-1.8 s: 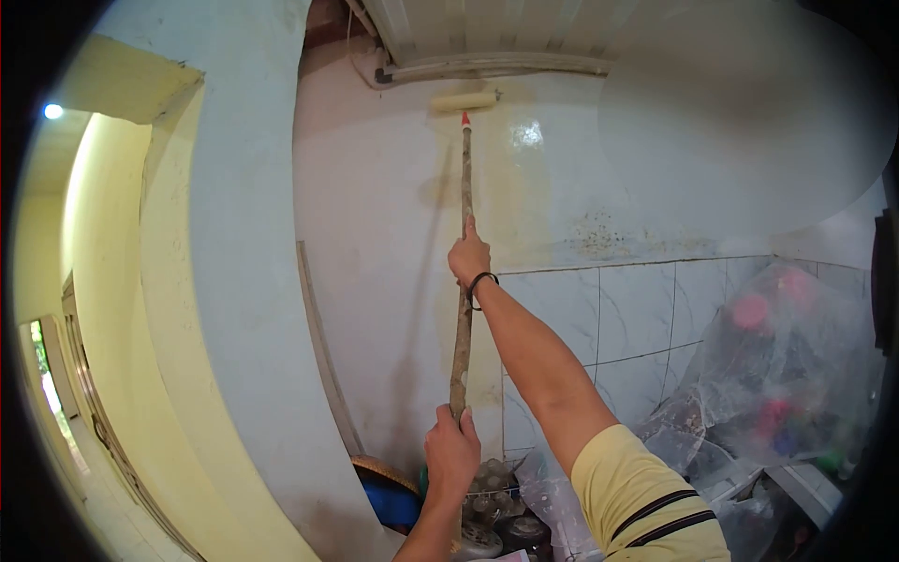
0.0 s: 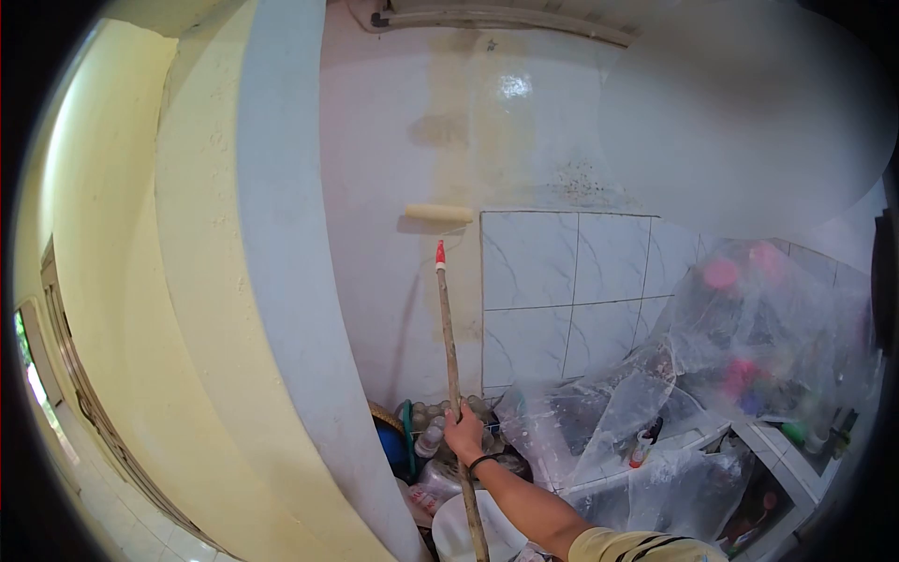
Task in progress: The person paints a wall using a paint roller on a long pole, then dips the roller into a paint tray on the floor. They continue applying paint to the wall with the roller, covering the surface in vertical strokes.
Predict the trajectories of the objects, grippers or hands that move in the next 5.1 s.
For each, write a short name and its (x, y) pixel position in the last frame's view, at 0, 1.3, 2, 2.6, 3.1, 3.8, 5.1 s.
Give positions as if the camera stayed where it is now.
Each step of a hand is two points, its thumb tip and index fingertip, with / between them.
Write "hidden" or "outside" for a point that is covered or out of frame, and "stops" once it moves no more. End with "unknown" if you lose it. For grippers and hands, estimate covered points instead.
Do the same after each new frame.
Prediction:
paint roller on a long wooden pole: (454, 386) (454, 332) (442, 336) (433, 239) (432, 308) (431, 300) (438, 204)
left hand: (488, 560)/(481, 559) (487, 519)/(483, 519) (464, 525)/(458, 522) (442, 396)/(441, 410) (436, 485)/(446, 499) (431, 476)/(443, 493) (446, 305)/(456, 332)
right hand: (448, 410)/(464, 399) (448, 350)/(459, 340) (437, 355)/(448, 346) (427, 216)/(434, 218) (427, 308)/(440, 297) (427, 295)/(437, 287) (432, 162)/(436, 162)

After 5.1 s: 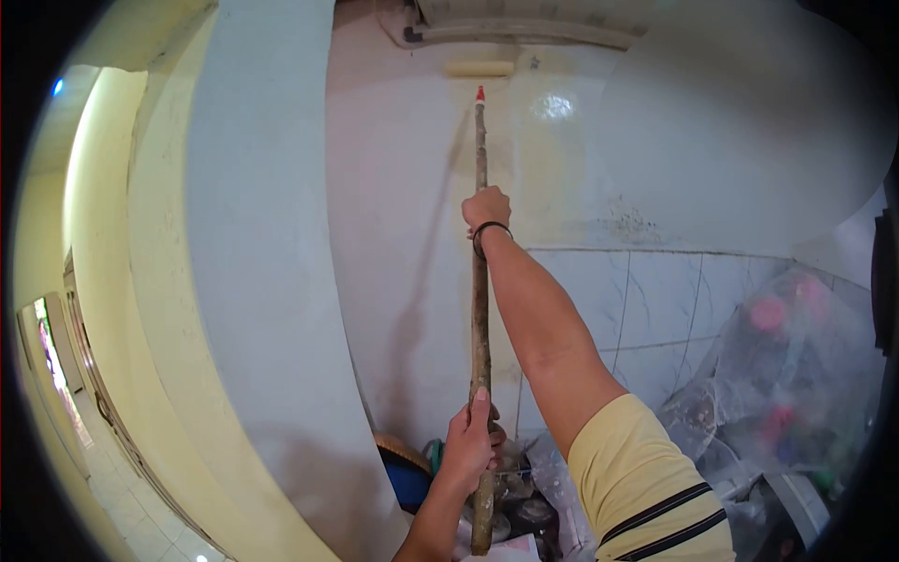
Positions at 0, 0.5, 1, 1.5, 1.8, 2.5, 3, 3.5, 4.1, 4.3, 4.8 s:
paint roller on a long wooden pole: (480, 260) (485, 393) (471, 491) (464, 529) (459, 534) (451, 513) (456, 453) (466, 457) (462, 535) (462, 543) (466, 533)
left hand: (485, 393)/(494, 421) (479, 559)/outside outside outside outside outside outside outside outside stops
right hand: (474, 203)/(479, 202) (480, 374)/(490, 363) (467, 482)/(481, 470) (456, 531)/(467, 527) (451, 534)/(461, 529) (446, 509)/(459, 499) (453, 420)/(470, 407) (460, 440)/(476, 425) (454, 529)/(465, 524) (456, 535)/(465, 532) (458, 526)/(469, 522)

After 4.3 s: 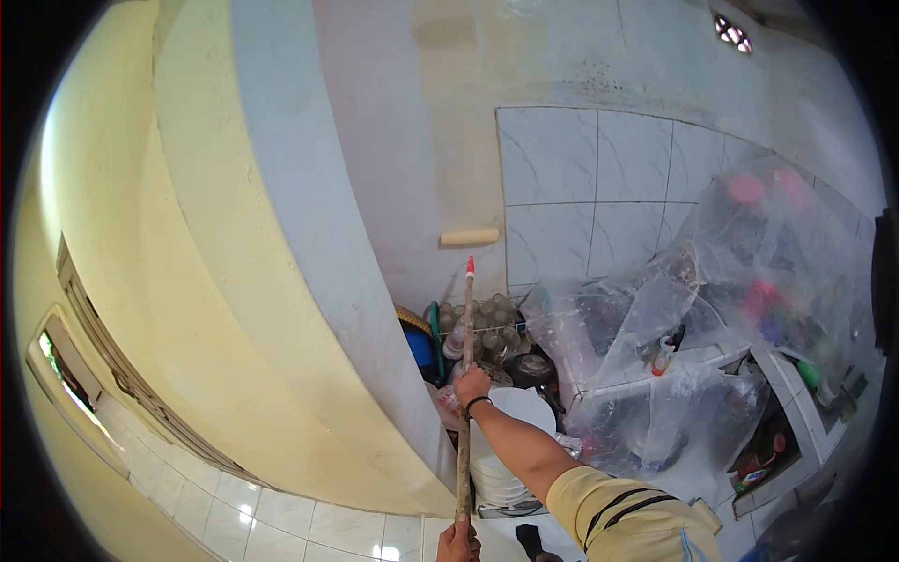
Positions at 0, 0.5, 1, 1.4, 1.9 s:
paint roller on a long wooden pole: (466, 374) (468, 360) (462, 260) (455, 172) (459, 109)
left hand: (461, 519)/(473, 537) (466, 514)/(477, 532) (468, 437)/(481, 456) (463, 321)/(478, 342) (472, 231)/(486, 253)
right hand: (461, 374)/(469, 371) (461, 362)/(471, 358) (454, 254)/(467, 240) (448, 150)/(457, 141) (450, 79)/(458, 69)

